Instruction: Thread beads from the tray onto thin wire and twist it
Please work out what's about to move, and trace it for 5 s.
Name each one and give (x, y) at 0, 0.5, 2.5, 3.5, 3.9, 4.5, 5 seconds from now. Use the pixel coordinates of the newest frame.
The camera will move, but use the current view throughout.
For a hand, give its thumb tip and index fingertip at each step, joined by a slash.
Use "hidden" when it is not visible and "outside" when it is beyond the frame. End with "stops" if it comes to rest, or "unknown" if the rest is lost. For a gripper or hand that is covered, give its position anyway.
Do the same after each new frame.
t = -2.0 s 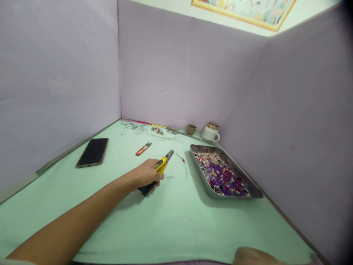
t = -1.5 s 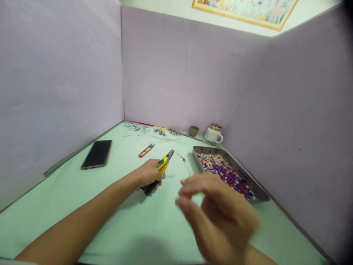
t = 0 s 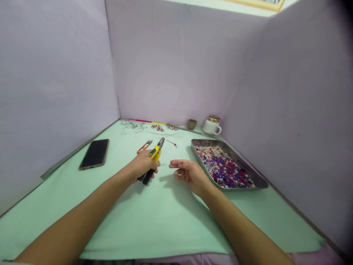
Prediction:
yellow and black pliers: (155, 154) (155, 153) (150, 146) (150, 145) (155, 148) (163, 157) (166, 163)
thin wire with red and pale beads: (172, 143) (171, 142) hidden (161, 128) (169, 131) (185, 147) (183, 151)
left hand: (160, 165)/(159, 161) (160, 164)/(159, 159) (152, 151)/(158, 143) (155, 152)/(158, 146) (160, 158)/(162, 150) (163, 172)/(166, 168) (163, 177)/(167, 173)
right hand: (179, 167)/(172, 163) (169, 192)/(151, 186) (138, 242)/(124, 240) outside/(83, 257) outside (200, 146)/(192, 148) (184, 154)/(181, 155)

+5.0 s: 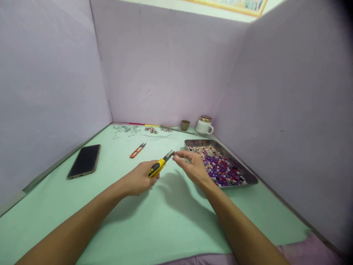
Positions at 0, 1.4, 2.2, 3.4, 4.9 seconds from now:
left hand: (156, 181)/(160, 177) (157, 183)/(163, 180) (156, 186)/(163, 182) (160, 186)/(166, 178) (149, 183)/(158, 173)
right hand: (176, 156)/(174, 157) (180, 156)/(176, 161) (180, 157)/(181, 165) (178, 156)/(178, 164) (175, 158)/(175, 165)

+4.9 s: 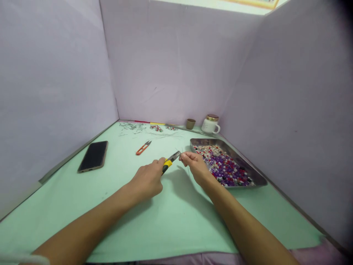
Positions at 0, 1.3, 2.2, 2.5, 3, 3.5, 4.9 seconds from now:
left hand: (155, 180)/(164, 171) (153, 179)/(161, 170) (153, 180)/(162, 169) (163, 180)/(173, 173) (156, 182)/(162, 174) (155, 180)/(162, 173) (160, 183)/(166, 177)

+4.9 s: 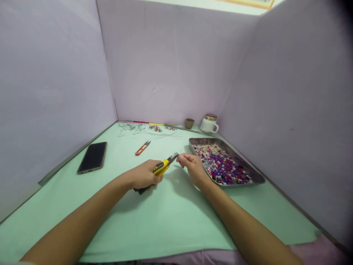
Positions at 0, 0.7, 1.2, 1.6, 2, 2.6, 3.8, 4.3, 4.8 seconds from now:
yellow and black pliers: (162, 168) (163, 169) (163, 169) (164, 167) (165, 169) (166, 165) (131, 145) (129, 149) (131, 148)
thin wire with red and pale beads: (179, 155) (179, 155) (179, 155) (181, 153) (182, 154) (179, 155) (175, 161) hidden hidden
left hand: (160, 182)/(166, 177) (164, 183)/(168, 178) (163, 184)/(166, 177) (167, 182)/(170, 174) (166, 182)/(176, 172) (156, 182)/(165, 171) (135, 152)/(129, 149) stops
right hand: (180, 157)/(178, 163) (180, 157)/(178, 162) (181, 156)/(178, 162) (182, 155)/(180, 160) (183, 154)/(181, 160) (180, 158)/(178, 163) (178, 160)/(176, 165) (173, 163)/(171, 168) (172, 162)/(169, 167)

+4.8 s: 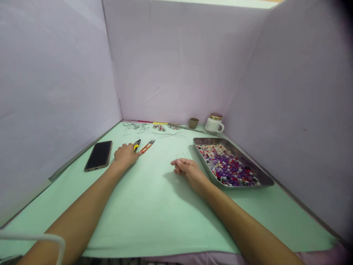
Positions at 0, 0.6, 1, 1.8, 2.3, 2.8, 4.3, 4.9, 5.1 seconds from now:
thin wire with red and pale beads: hidden (171, 162) (170, 165) (168, 172) (170, 167) (172, 165) (171, 164) (170, 166) (169, 175)
left hand: (142, 152)/(133, 149) (171, 164)/(169, 169) (167, 163)/(168, 169) (166, 170)/(165, 175) (164, 168)/(164, 173) (162, 155)/(162, 160) (167, 163)/(167, 167) (170, 162)/(168, 164) (168, 168)/(167, 172)
right hand: (177, 162)/(173, 166) (175, 166)/(168, 161) (171, 167)/(169, 172) (171, 178)/(171, 185) (173, 169)/(171, 175) (173, 169)/(173, 175) (174, 165)/(172, 172) (174, 167)/(174, 175) (173, 177)/(171, 183)

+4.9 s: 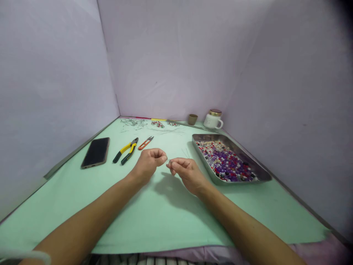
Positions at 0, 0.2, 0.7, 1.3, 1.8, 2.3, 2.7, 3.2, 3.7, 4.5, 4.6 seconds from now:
thin wire with red and pale beads: (168, 163) (167, 172) (168, 166) (169, 163) (166, 169) (171, 157) (168, 164) (168, 153) (170, 158) (175, 157) (174, 158)
left hand: (168, 158)/(166, 161) (166, 165)/(165, 169) (164, 163)/(166, 169) (167, 162)/(168, 161) (159, 169)/(161, 173) (168, 159)/(168, 159) (170, 161)/(169, 166) (161, 148)/(159, 151) (166, 156)/(166, 158) (173, 166)/(171, 168) (172, 166)/(171, 168)
right hand: (172, 163)/(172, 171) (170, 173)/(169, 180) (169, 169)/(170, 175) (173, 165)/(170, 171) (171, 171)/(167, 176) (174, 159)/(175, 168) (169, 166)/(171, 175) (175, 155)/(170, 159) (179, 154)/(178, 156) (179, 155)/(176, 158) (178, 156)/(175, 159)

